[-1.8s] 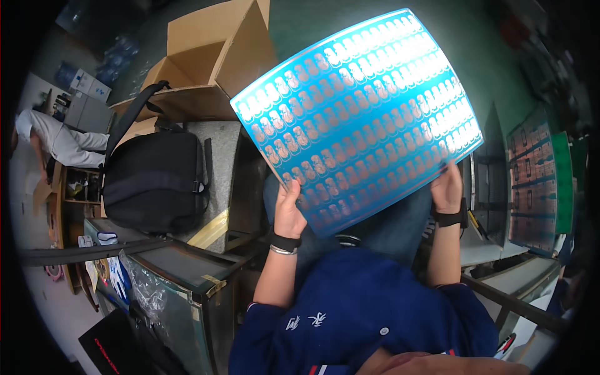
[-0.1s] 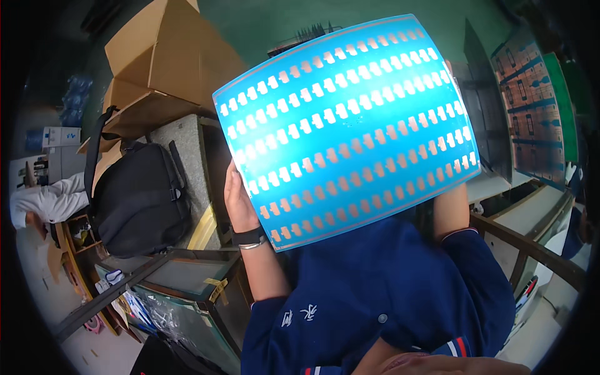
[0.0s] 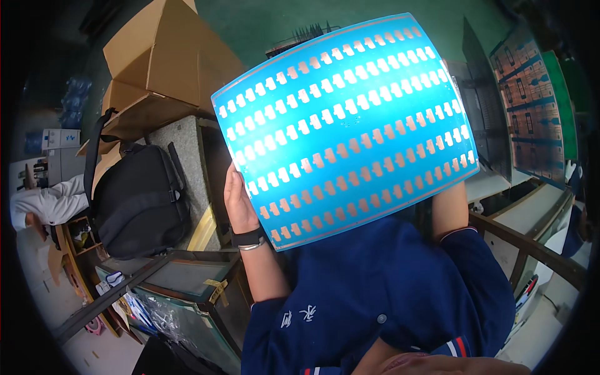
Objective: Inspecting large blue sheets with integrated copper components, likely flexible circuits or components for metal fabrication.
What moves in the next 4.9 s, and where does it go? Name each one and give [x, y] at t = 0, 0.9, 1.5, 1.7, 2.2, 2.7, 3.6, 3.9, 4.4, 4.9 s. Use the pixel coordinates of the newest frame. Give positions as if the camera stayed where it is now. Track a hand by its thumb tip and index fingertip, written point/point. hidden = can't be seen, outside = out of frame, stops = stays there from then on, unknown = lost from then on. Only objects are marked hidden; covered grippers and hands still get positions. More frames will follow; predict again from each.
blue circuit sheet with copper pads: [343, 126] [321, 72] [312, 68] [316, 73] [307, 77] hidden hidden hidden hidden hidden
blue circuit sheet with copper pads: hidden hidden hidden hidden hidden [301, 81] [359, 73] [341, 94] [326, 108] [314, 101]
left hand: [234, 172]/[241, 154] [274, 146]/[273, 134] [260, 165]/[262, 158] [262, 163]/[263, 156] [263, 160]/[264, 155] [268, 154]/[268, 148] [276, 147]/[277, 136] [263, 152]/[275, 135] [260, 160]/[263, 147] [248, 171]/[252, 156]
right hand: [445, 86]/[428, 75] [400, 121]/[376, 104] [347, 105]/[349, 89] [346, 101]/[346, 86] [322, 104]/[315, 90] [317, 116]/[321, 114] [470, 106]/[456, 97] [465, 113]/[451, 106] [447, 114]/[430, 101] [437, 110]/[419, 105]

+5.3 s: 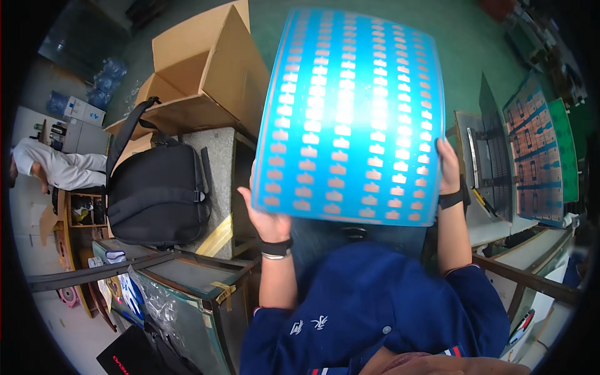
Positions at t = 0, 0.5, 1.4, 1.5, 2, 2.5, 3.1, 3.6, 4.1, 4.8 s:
blue circuit sheet with copper pads: [354, 117] [343, 120] [369, 164] [373, 164] [374, 164] [353, 174] [344, 168] [359, 157] [386, 183] [377, 134]
left hand: [242, 187]/[263, 163] [261, 186]/[264, 172] [268, 194]/[264, 187] [266, 193]/[267, 185] [260, 194]/[261, 183] [242, 193]/[243, 181] [256, 191]/[252, 176] [266, 189]/[264, 174] [283, 190]/[285, 183] [298, 176]/[299, 172]
right hand: [439, 140]/[426, 127] [474, 136]/[465, 121] [467, 134]/[444, 126] [468, 134]/[445, 125] [470, 136]/[454, 123] [454, 145]/[440, 139] [446, 159]/[438, 151] [455, 153]/[449, 145] [469, 148]/[464, 137] [458, 161]/[436, 147]

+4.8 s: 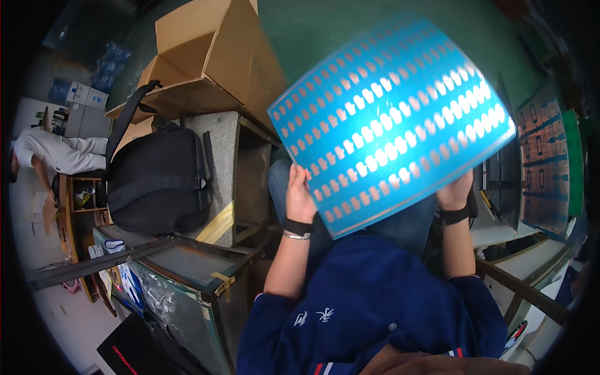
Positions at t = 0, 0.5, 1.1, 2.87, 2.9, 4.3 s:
blue circuit sheet with copper pads: [389, 127] [380, 79] [354, 98] hidden hidden hidden
blue circuit sheet with copper pads: hidden hidden hidden [384, 92] [380, 95] [359, 102]
left hand: [302, 165]/[304, 161] [313, 169]/[316, 168] [294, 170]/[298, 166] [297, 150]/[310, 147] [296, 148]/[310, 143] [291, 176]/[291, 159]
right hand: [470, 163]/[449, 146] [415, 138]/[413, 126] [373, 130]/[375, 117] [482, 146]/[471, 135] [481, 149]/[469, 137] [466, 138]/[454, 123]

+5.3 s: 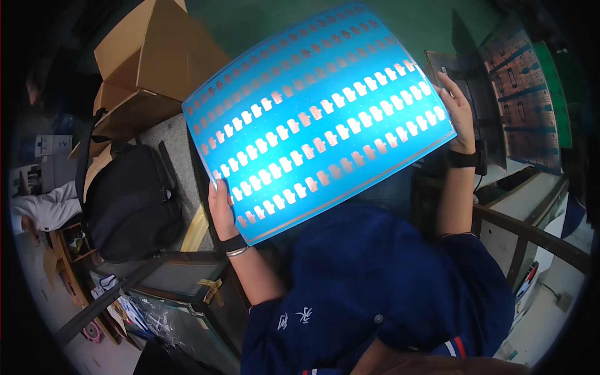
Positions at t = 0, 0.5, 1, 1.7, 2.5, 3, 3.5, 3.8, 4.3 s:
blue circuit sheet with copper pads: [317, 120] [311, 126] [306, 130] [304, 108] [323, 134] [285, 84] [298, 83] [313, 107] [323, 121]
left hand: [218, 179]/[225, 167] [215, 179]/[224, 170] [214, 179]/[221, 169] [224, 184]/[223, 169] [223, 163]/[210, 145] [212, 160]/[226, 129] [249, 156]/[243, 134] [231, 162]/[236, 142] [228, 164]/[235, 145]
right hand: [443, 91]/[437, 75] [435, 91]/[429, 77] [430, 94]/[426, 81] [444, 85]/[438, 74] [452, 81]/[423, 72] [418, 97]/[405, 84] [453, 91]/[429, 77] [420, 98]/[401, 80] [406, 97]/[389, 81]

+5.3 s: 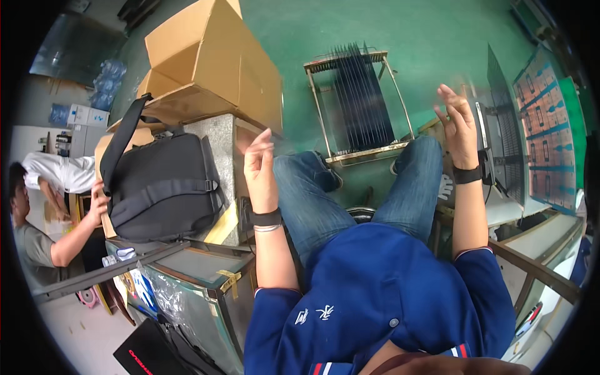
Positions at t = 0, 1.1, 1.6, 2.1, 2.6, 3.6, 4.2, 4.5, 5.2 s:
blue circuit sheet with copper pads: [356, 114] [364, 121] [368, 70] [341, 94] [330, 87] hidden hidden hidden hidden
blue circuit sheet with copper pads: hidden hidden hidden hidden hidden hidden hidden [339, 81] [309, 75]
left hand: [268, 150]/[264, 142] [291, 136]/[285, 122] [287, 165]/[292, 159] [287, 168]/[291, 162] [288, 167]/[293, 161] [293, 170]/[297, 163] [295, 165]/[300, 159] [294, 161]/[299, 156] [309, 157]/[308, 137]
right hand: [451, 107]/[450, 98] [452, 146]/[443, 136] [409, 108]/[407, 104] [360, 120]/[362, 108] [350, 109]/[350, 96] [339, 128]/[337, 115] [338, 127]/[342, 125] [382, 84]/[386, 91] [397, 131]/[384, 119]

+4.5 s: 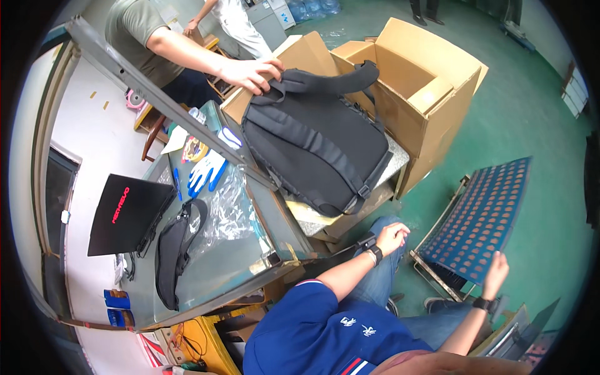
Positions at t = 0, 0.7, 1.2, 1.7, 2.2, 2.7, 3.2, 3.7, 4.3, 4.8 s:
blue circuit sheet with copper pads: [480, 220] [486, 210] [466, 249] [470, 247] [480, 255] [440, 252] [418, 274] [446, 281] stops
left hand: [401, 232]/[408, 233] [436, 256]/[446, 243] [405, 237]/[413, 231] [388, 228]/[395, 225] [376, 222]/[393, 225] [367, 225]/[378, 226] [374, 250]/[372, 250] [451, 314]/[458, 313] [451, 324]/[458, 324] [449, 324]/[456, 323]
right hand: [496, 253]/[492, 258] [478, 293]/[479, 277] [514, 325]/[521, 313] [515, 346]/[521, 316] [516, 355]/[526, 319] [509, 371]/[524, 330] [498, 353]/[501, 298] [485, 339]/[473, 287] [479, 327]/[462, 290] [478, 325]/[461, 291]

